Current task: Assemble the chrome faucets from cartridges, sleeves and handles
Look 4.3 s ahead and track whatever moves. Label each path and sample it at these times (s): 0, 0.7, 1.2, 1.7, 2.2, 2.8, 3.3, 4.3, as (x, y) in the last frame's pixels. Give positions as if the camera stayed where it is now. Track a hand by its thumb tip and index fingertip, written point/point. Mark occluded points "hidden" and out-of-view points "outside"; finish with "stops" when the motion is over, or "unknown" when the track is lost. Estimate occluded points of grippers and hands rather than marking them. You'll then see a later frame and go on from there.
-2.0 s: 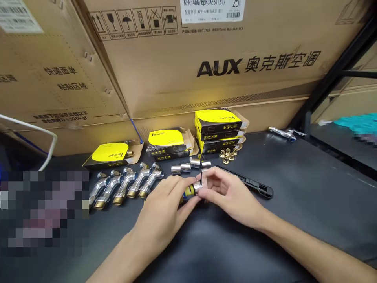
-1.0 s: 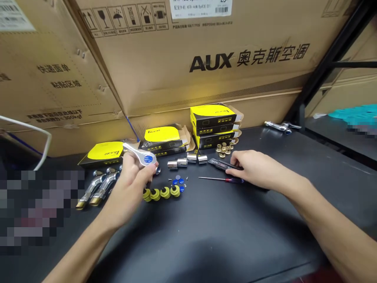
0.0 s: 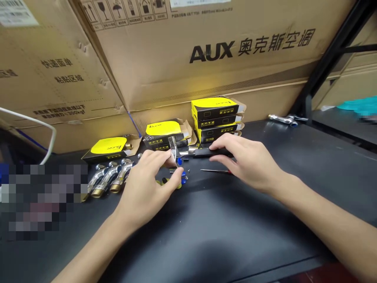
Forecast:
black utility knife: (217, 152) (235, 160) (241, 162) stops
small screwdriver with red and blue handle: (224, 171) (224, 171) (224, 171) (224, 171) (223, 169) (223, 165) (209, 166) (206, 174)
chrome lever handle: (175, 153) (161, 153) (163, 153) (162, 151) (161, 151) (163, 151) (172, 156) (184, 167)
small blue cap: (180, 161) (215, 218) (216, 222) (200, 197) (189, 178) (186, 176) (186, 176) hidden
left hand: (178, 168)/(175, 171) (169, 162)/(163, 153) (170, 163)/(162, 147) (168, 162)/(161, 147) (168, 162)/(163, 147) (167, 162)/(165, 152) (176, 169)/(174, 159) (179, 176)/(184, 163)
right hand: (212, 156)/(211, 152) (234, 153)/(235, 157) (209, 223)/(216, 199) (201, 209)/(212, 186) (189, 180)/(197, 182) (227, 169)/(228, 169) (212, 171)/(214, 169) (204, 177)/(211, 181)

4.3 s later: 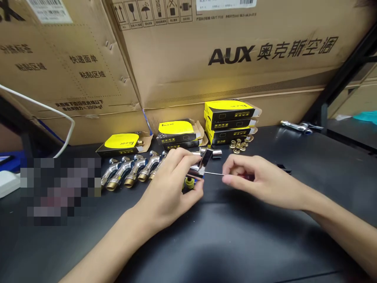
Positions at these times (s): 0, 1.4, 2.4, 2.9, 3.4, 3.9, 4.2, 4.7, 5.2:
small screwdriver with red and blue handle: (224, 175) (216, 179) (213, 176) (218, 178) (216, 176) (214, 172) (217, 170) (220, 174) (239, 187)
chrome lever handle: (202, 166) (205, 170) (210, 168) (206, 168) (212, 167) (208, 163) (206, 162) (196, 158) (212, 161)
left hand: (197, 175)/(203, 162) (213, 182)/(203, 160) (208, 178)/(207, 155) (216, 181)/(204, 156) (204, 175)/(210, 154) (207, 173)/(209, 153) (205, 172)/(207, 153) (198, 168)/(196, 155) (207, 177)/(207, 149)
right hand: (222, 178)/(228, 182) (217, 179)/(232, 189) (214, 173)/(226, 193) (217, 178)/(231, 193) (213, 177)/(219, 196) (216, 175)/(214, 179) (218, 171)/(222, 176) (223, 174)/(225, 174) (222, 158)/(222, 160)

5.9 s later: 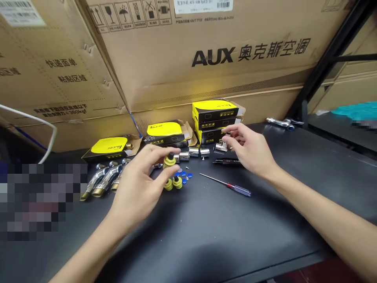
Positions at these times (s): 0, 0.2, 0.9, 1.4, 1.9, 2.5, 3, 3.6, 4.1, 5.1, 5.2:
chrome lever handle: (221, 146) (220, 152) (217, 152) (215, 150) (213, 151) stops
yellow valve cartridge: (170, 161) (189, 180) (191, 181) (190, 182) stops
yellow and black faucet box: (111, 149) (111, 149) (111, 149) (111, 149) (111, 149) (111, 149) (111, 149) (111, 149) (111, 149) (107, 136) (115, 133)
chrome faucet body: hidden hidden hidden hidden hidden hidden hidden hidden hidden (126, 138) (136, 135)
left hand: (178, 164)/(180, 153) (190, 183)/(192, 175) (193, 186)/(193, 176) (191, 185)/(192, 178) (190, 185)/(191, 177) (198, 181)/(188, 166) (167, 155)/(164, 154) (144, 145)/(145, 149) (128, 145)/(130, 148) (119, 134)/(98, 130) (128, 133)/(108, 124)
right hand: (223, 138)/(223, 135) (221, 140)/(217, 139) (219, 140)/(213, 139) (218, 146)/(215, 151) (218, 148)/(210, 149) (207, 160)/(204, 160) (211, 159)/(208, 160) (205, 166)/(203, 168) (191, 167)/(192, 170) (167, 131)/(166, 130) (145, 129)/(150, 129)

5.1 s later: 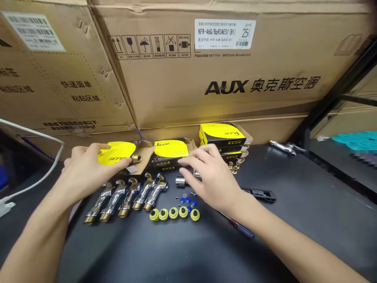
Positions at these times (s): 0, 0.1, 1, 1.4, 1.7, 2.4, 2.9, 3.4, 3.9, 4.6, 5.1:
yellow and black faucet box: (117, 155) (126, 155) (160, 144) (174, 145) stops
chrome faucet body: (135, 158) (147, 159) (219, 163) (215, 171) (202, 170) (201, 206) (212, 190) (196, 178) (193, 201) (174, 183) (178, 166)
chrome lever handle with cartridge: hidden hidden (220, 148) (216, 153) (173, 170) (219, 236) (189, 182) (174, 173) (183, 177) (162, 166) (163, 160)
brass faucet nozzle: hidden hidden (200, 167) (198, 179) (208, 142) (180, 184) (198, 181) (213, 179) (221, 182) (241, 166) (243, 162)
small blue cap: hidden hidden hidden hidden hidden hidden (179, 185) (166, 174) hidden hidden (157, 162)
left hand: (130, 157)/(108, 149) (140, 160)/(119, 145) (174, 145)/(150, 141) (174, 144)/(166, 139) (200, 167)/(200, 160) (212, 215)/(224, 212) (204, 193)/(193, 182) (189, 179)/(177, 172) (194, 178)/(200, 204) (174, 166)/(180, 184) (186, 177)/(176, 162)
right hand: (181, 169)/(179, 164) (161, 167)/(164, 161) (235, 175)/(232, 164) (235, 185)/(230, 172) (220, 183)/(204, 199) (217, 189)/(191, 180) (217, 213)/(211, 157) (211, 180)/(204, 172) (217, 192)/(208, 185) (243, 171)/(239, 157) (245, 172)/(240, 160)

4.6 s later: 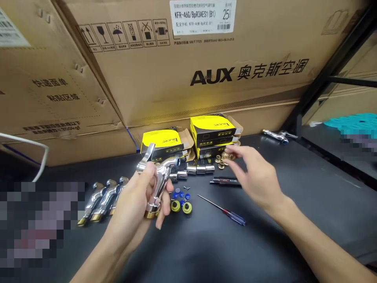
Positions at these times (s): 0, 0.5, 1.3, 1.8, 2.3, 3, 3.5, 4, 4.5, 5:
chrome faucet body: (159, 179) (164, 162) (165, 176) (148, 172) (164, 173) (160, 189) (137, 170) (148, 174) (120, 174) (82, 191)
chrome lever handle with cartridge: (145, 163) (147, 156) (186, 182) (169, 168) (185, 179) (185, 188) (166, 176) (172, 173) (183, 171) (193, 172)
small blue cap: hidden (140, 159) (162, 163) (176, 165) hidden hidden hidden (179, 172) (190, 169) (199, 169)
left hand: (157, 162)/(166, 179) (172, 172)/(163, 158) (174, 185)/(171, 189) (155, 163)/(157, 182) (169, 174)/(170, 186) (169, 174)/(168, 201) (156, 173)/(151, 181) (161, 169)/(158, 184) (135, 170)/(134, 173) (94, 196)/(81, 196)
right hand: (232, 162)/(227, 148) (237, 163)/(232, 151) (182, 176)/(184, 172) (177, 202)/(167, 202) (191, 176)/(180, 171) (187, 200)/(176, 202) (180, 199)/(165, 204) (181, 185)/(168, 187) (193, 182)/(182, 186) (203, 181)/(194, 184)

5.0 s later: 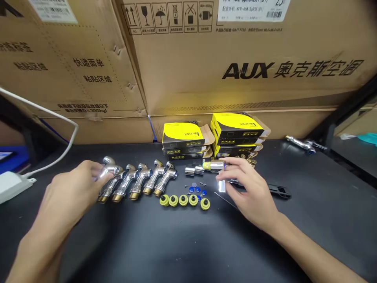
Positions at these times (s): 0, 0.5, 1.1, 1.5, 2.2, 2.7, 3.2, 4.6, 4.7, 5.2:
black utility knife: (272, 190) (272, 190) (272, 190) (272, 190) (252, 175) (231, 176) (237, 182) (225, 181) (230, 181) (244, 189)
chrome lever handle with cartridge: (217, 167) (216, 169) (214, 171) (212, 180) (190, 169) (193, 172) (189, 170) (186, 170) (186, 170) (184, 168)
small blue cap: (224, 166) (223, 168) (221, 168) (216, 175) (196, 170) (200, 174) (194, 171) (195, 179) (196, 185) (196, 185)
left hand: (117, 177)/(106, 174) (110, 174)/(102, 172) (123, 165)/(121, 163) (204, 184)/(218, 171) (199, 174)/(198, 170) (202, 179)/(203, 172) (197, 176)/(196, 167) (190, 175)/(194, 171) (190, 175)/(192, 176) (190, 175)/(185, 180)
right hand: (227, 179)/(218, 180) (225, 181)/(217, 183) (224, 183)/(216, 184) (221, 190)/(211, 184) (240, 180)/(243, 169) (223, 179)/(228, 174) (229, 184)/(233, 178) (218, 185)/(224, 179) (223, 185)/(227, 179) (241, 194)/(246, 197)

